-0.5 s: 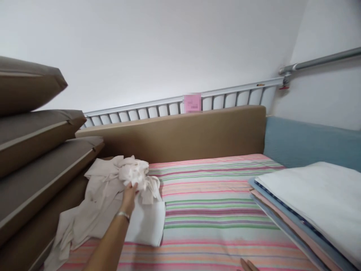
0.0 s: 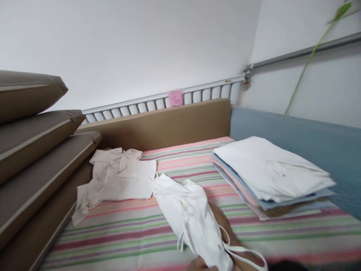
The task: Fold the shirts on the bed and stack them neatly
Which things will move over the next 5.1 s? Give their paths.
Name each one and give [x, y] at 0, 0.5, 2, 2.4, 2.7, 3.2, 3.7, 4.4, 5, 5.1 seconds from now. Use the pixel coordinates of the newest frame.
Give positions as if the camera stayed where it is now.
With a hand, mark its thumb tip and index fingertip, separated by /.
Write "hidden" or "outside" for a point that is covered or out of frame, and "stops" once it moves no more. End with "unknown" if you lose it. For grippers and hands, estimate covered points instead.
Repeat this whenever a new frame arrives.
white short-sleeved blouse with ties: [153, 181] [190, 218] [160, 215] [159, 219] [157, 215] [138, 217] [137, 218] [145, 219] [142, 224] [142, 225]
right hand: [204, 212]/[198, 208] [206, 223]/[203, 214] [202, 239]/[204, 219] [195, 259]/[188, 248] [216, 218]/[208, 206] [181, 199]/[174, 189] [173, 202]/[170, 198] [181, 221]/[180, 221] [165, 223]/[159, 219] [147, 238]/[142, 235]

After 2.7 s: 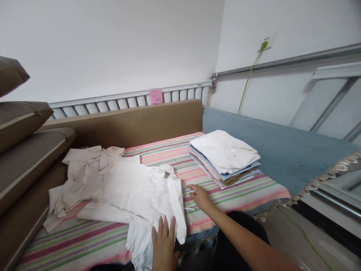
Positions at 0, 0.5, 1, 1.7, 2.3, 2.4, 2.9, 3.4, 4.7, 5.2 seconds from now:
white short-sleeved blouse with ties: [144, 202] [126, 207] [126, 210] [135, 206] [135, 209] [135, 209] [138, 206] [142, 205] [130, 198] [118, 157]
left hand: [177, 248]/[176, 219] [108, 218]/[112, 217] [103, 227]/[106, 224] [95, 231]/[100, 221] [108, 228]/[108, 227] [107, 225]/[108, 223] [119, 238]/[121, 229] [105, 238]/[112, 227] [65, 216]/[66, 211] unknown
right hand: [193, 194]/[187, 187] [164, 185]/[158, 177] [158, 188]/[155, 186] [165, 201]/[165, 201] [152, 202]/[147, 200] [137, 216]/[132, 216] [122, 220]/[124, 220] [123, 220]/[123, 218] [159, 171]/[156, 171] [158, 89]/[164, 92]

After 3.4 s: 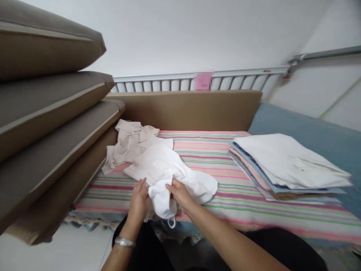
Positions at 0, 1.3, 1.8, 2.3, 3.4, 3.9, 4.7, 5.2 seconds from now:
white short-sleeved blouse with ties: [169, 181] [165, 172] [170, 132] [190, 166] [179, 177] [180, 181] [185, 180] [185, 180]
left hand: [147, 193]/[152, 188] [132, 166]/[128, 163] unknown
right hand: [164, 186]/[163, 185] [211, 155]/[207, 155] [301, 46]/[301, 53] [271, 84]/[271, 87] [225, 203]/[220, 204] [238, 196]/[234, 195] [226, 180]/[221, 171] [202, 169]/[203, 164]

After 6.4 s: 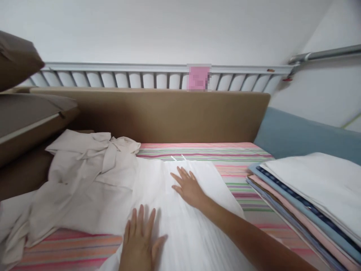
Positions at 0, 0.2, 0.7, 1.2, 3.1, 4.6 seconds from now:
white short-sleeved blouse with ties: [183, 222] [183, 222] [183, 222] [168, 240] [154, 252] hidden
left hand: [159, 234]/[154, 210] [160, 239]/[157, 215] [162, 236]/[159, 213] outside/[200, 250] outside unknown
right hand: [173, 183]/[172, 173] [163, 183]/[164, 172] [240, 214]/[232, 199] outside outside outside

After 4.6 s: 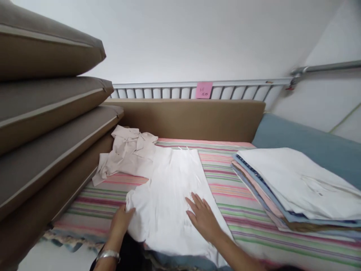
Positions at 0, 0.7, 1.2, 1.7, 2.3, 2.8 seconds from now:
white short-sleeved blouse with ties: hidden [181, 186] [183, 187] [186, 190] [188, 203] [186, 203]
right hand: [188, 210]/[186, 197] [165, 165]/[167, 167] [169, 158]/[169, 159] [178, 162]/[179, 162] [204, 202]/[203, 196] [198, 214]/[190, 203]

